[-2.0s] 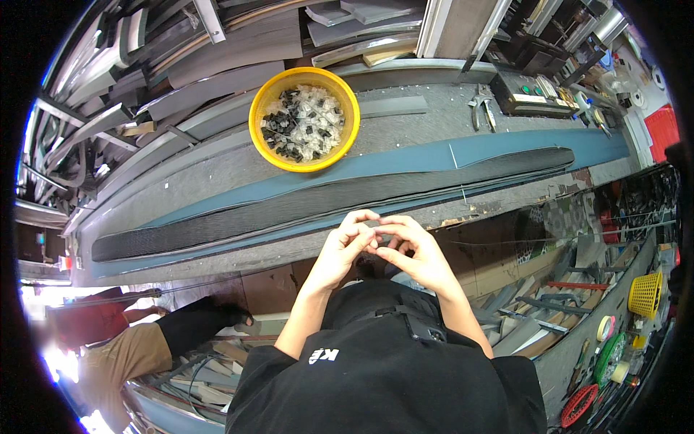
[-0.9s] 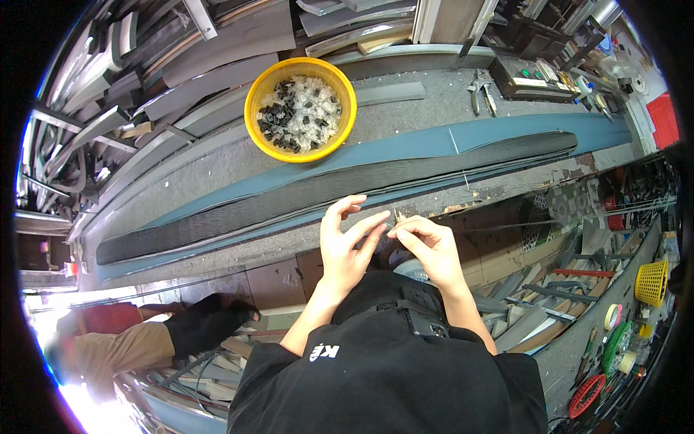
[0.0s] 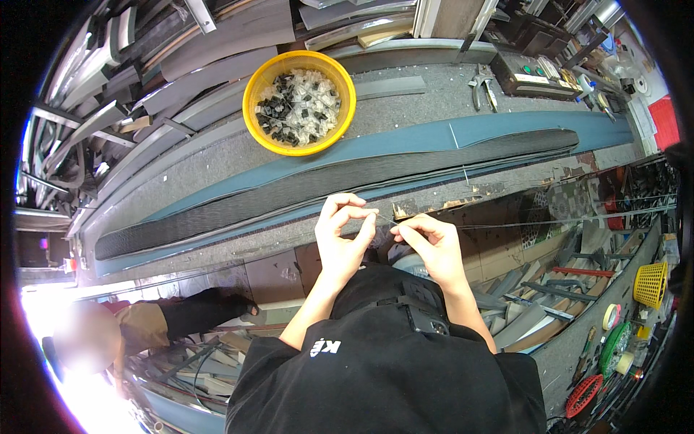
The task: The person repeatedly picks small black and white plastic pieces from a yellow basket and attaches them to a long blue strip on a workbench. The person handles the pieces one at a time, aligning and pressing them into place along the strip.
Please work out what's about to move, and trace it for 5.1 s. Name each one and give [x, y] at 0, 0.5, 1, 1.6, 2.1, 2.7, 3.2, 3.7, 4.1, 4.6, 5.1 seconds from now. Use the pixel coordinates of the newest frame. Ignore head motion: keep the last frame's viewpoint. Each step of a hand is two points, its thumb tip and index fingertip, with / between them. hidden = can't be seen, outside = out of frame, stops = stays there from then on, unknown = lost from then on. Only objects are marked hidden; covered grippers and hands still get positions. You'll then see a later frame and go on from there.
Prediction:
thin grey cord: [388, 221] [404, 225] [404, 226] [390, 226] [383, 223] [407, 217] [412, 226] [414, 225] [417, 230] [419, 225] [432, 176]
left hand: [373, 220]/[370, 213] [379, 221]/[373, 203] [400, 229]/[401, 221] [375, 209]/[378, 208] [352, 195]/[351, 200] [396, 228]/[394, 222] [403, 227]/[404, 225] [408, 226]/[410, 223] [415, 243]/[415, 230] [416, 232]/[423, 221] [426, 178]/[432, 178]
right hand: [401, 231]/[394, 229] [404, 230]/[394, 228] [402, 237]/[397, 234] [405, 244]/[400, 239] [409, 247]/[408, 245] [417, 228]/[415, 216] [415, 230]/[420, 226] [414, 231]/[419, 230] [414, 237]/[418, 234] [431, 228]/[422, 210] [435, 178]/[428, 176]

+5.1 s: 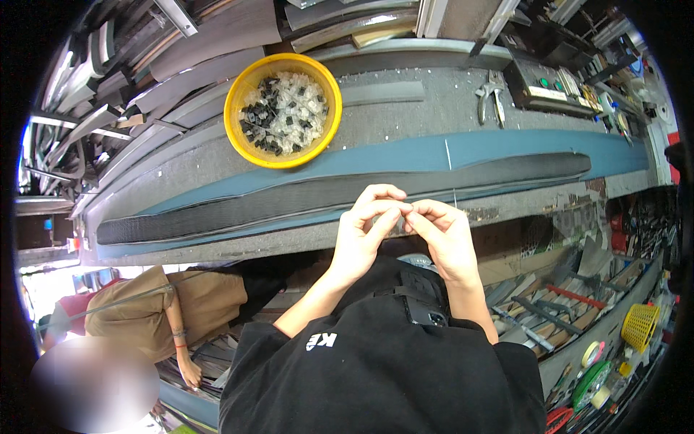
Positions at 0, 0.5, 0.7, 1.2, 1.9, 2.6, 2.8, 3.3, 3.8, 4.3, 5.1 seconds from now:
thin grey cord: [407, 213] [406, 168] [396, 162] [405, 158] [401, 162] [396, 164] [398, 163] [393, 158] [399, 159] [401, 158] [400, 164]
small black plastic piece: hidden hidden hidden hidden hidden hidden [246, 122] [387, 157] [393, 160] stops
left hand: [398, 216]/[406, 214] [400, 173]/[406, 169] [354, 153]/[369, 154] [296, 115]/[290, 114] [300, 109]/[291, 104] [254, 119]/[251, 119] [252, 114]/[249, 115] [374, 149]/[388, 153] [383, 159]/[390, 156] [380, 155]/[394, 153] [388, 161]/[393, 157]
right hand: [409, 216]/[402, 212] [409, 172]/[404, 172] [402, 163]/[399, 163] [409, 159]/[411, 163] [404, 164]/[406, 168] [400, 166]/[403, 171] [401, 166]/[406, 170] [399, 164]/[402, 164] stops

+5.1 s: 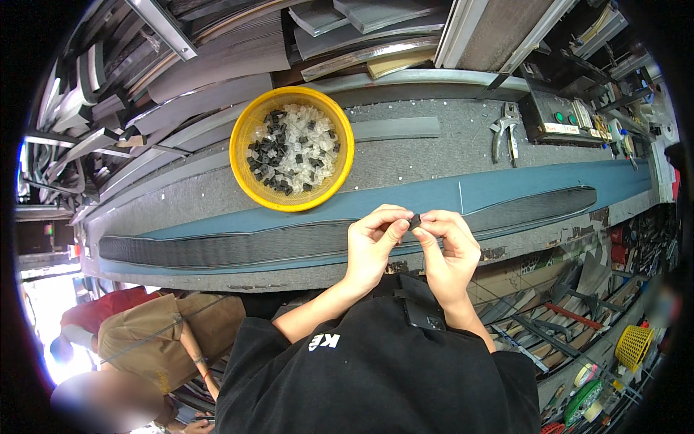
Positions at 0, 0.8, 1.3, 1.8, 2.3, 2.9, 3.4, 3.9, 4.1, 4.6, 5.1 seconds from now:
thin grey cord: [418, 226] [411, 235] [401, 226] [487, 232] [466, 241] [458, 248] stops
left hand: [406, 222]/[410, 216] [405, 234]/[402, 234] [402, 231]/[397, 232] [459, 228]/[458, 218] [459, 254]/[455, 254] [458, 259]/[452, 246] [455, 258]/[451, 246] stops
right hand: [417, 229]/[421, 225] [417, 242]/[403, 237] [401, 224]/[396, 227] [493, 228]/[494, 233] [475, 240]/[474, 238] [463, 250]/[463, 244] stops

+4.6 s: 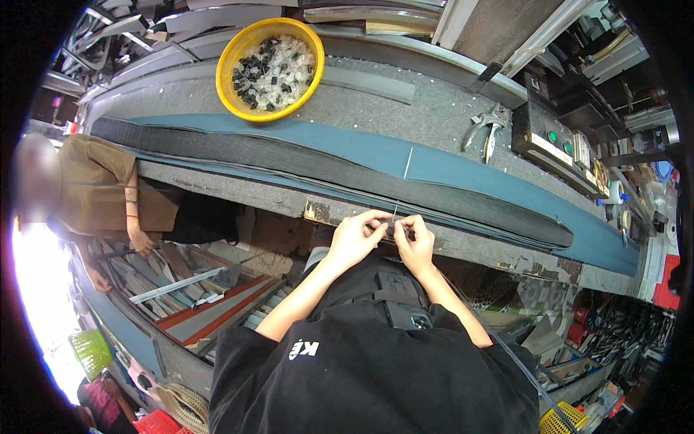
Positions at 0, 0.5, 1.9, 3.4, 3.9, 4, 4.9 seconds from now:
long metal needle: [406, 174] [406, 174] [406, 174] [415, 139] hidden hidden hidden
thin grey cord: [393, 222] [393, 222] [391, 221] hidden hidden hidden [587, 217]
left hand: [385, 229]/[387, 217] [384, 228]/[389, 217] [387, 222]/[388, 221] [415, 167]/[400, 169] [407, 140]/[411, 132] [405, 137]/[406, 127] [455, 195]/[475, 168]
right hand: [396, 224]/[401, 224] [397, 222]/[401, 223] [394, 221]/[398, 223] [401, 226]/[413, 217] [412, 123]/[417, 114] [404, 119]/[409, 113] [670, 293]/[672, 278]

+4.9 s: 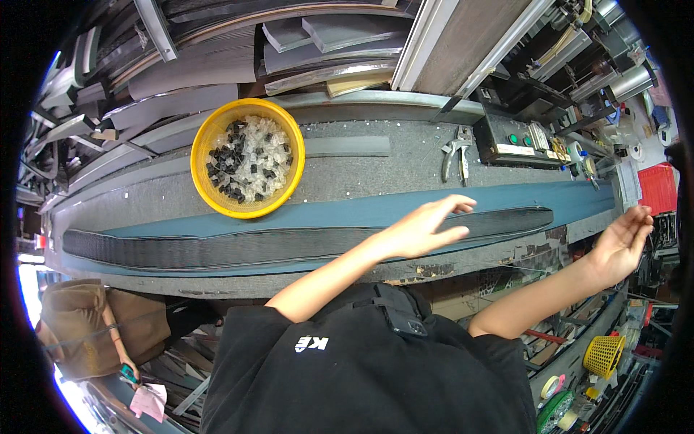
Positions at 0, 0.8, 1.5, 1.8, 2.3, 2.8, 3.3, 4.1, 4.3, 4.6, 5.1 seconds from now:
thin grey cord: [564, 206] [464, 219] [455, 219] [446, 213] [448, 203] [418, 180] [396, 195] [375, 209] stops
left hand: [462, 235]/[470, 206] [343, 211]/[331, 190] [230, 183]/[218, 173] [343, 192]/[337, 173] [440, 210]/[440, 201] [411, 193]/[417, 184] [392, 208]/[390, 200] [256, 161]/[249, 163] [260, 155]/[255, 156] [262, 138]/[257, 137] [310, 157]/[308, 150]
right hand: [648, 234]/[646, 224] [618, 219]/[610, 206] [477, 209]/[491, 210] [470, 196]/[469, 197] [454, 196]/[447, 187] [413, 194]/[415, 192] [399, 198]/[392, 199] [413, 200]/[407, 201] [414, 201]/[409, 203] [415, 206]/[410, 212] [403, 213]/[400, 213]

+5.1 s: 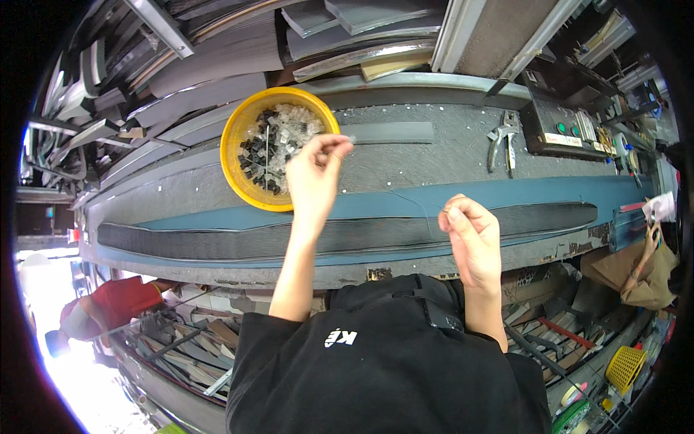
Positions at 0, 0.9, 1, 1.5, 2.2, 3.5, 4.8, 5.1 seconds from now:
thin grey cord: [421, 206] [437, 207] [439, 207] [452, 219] [434, 209] stops
small clear plastic piece: [350, 140] [423, 161] [423, 161] hidden hidden [450, 217] [440, 223] [441, 223]
left hand: [347, 149]/[343, 140] [392, 183]/[394, 176] [394, 193]/[394, 185] [422, 159]/[419, 153] [382, 280]/[393, 273] [426, 214]/[436, 199] [418, 220]/[434, 212] [418, 222]/[435, 212]
right hand: [446, 215]/[444, 214] [522, 196]/[513, 191] [518, 201]/[510, 198] [494, 212]/[488, 211] [461, 209]/[455, 208] [456, 231]/[458, 225] [448, 231]/[451, 228] [446, 233]/[450, 228]

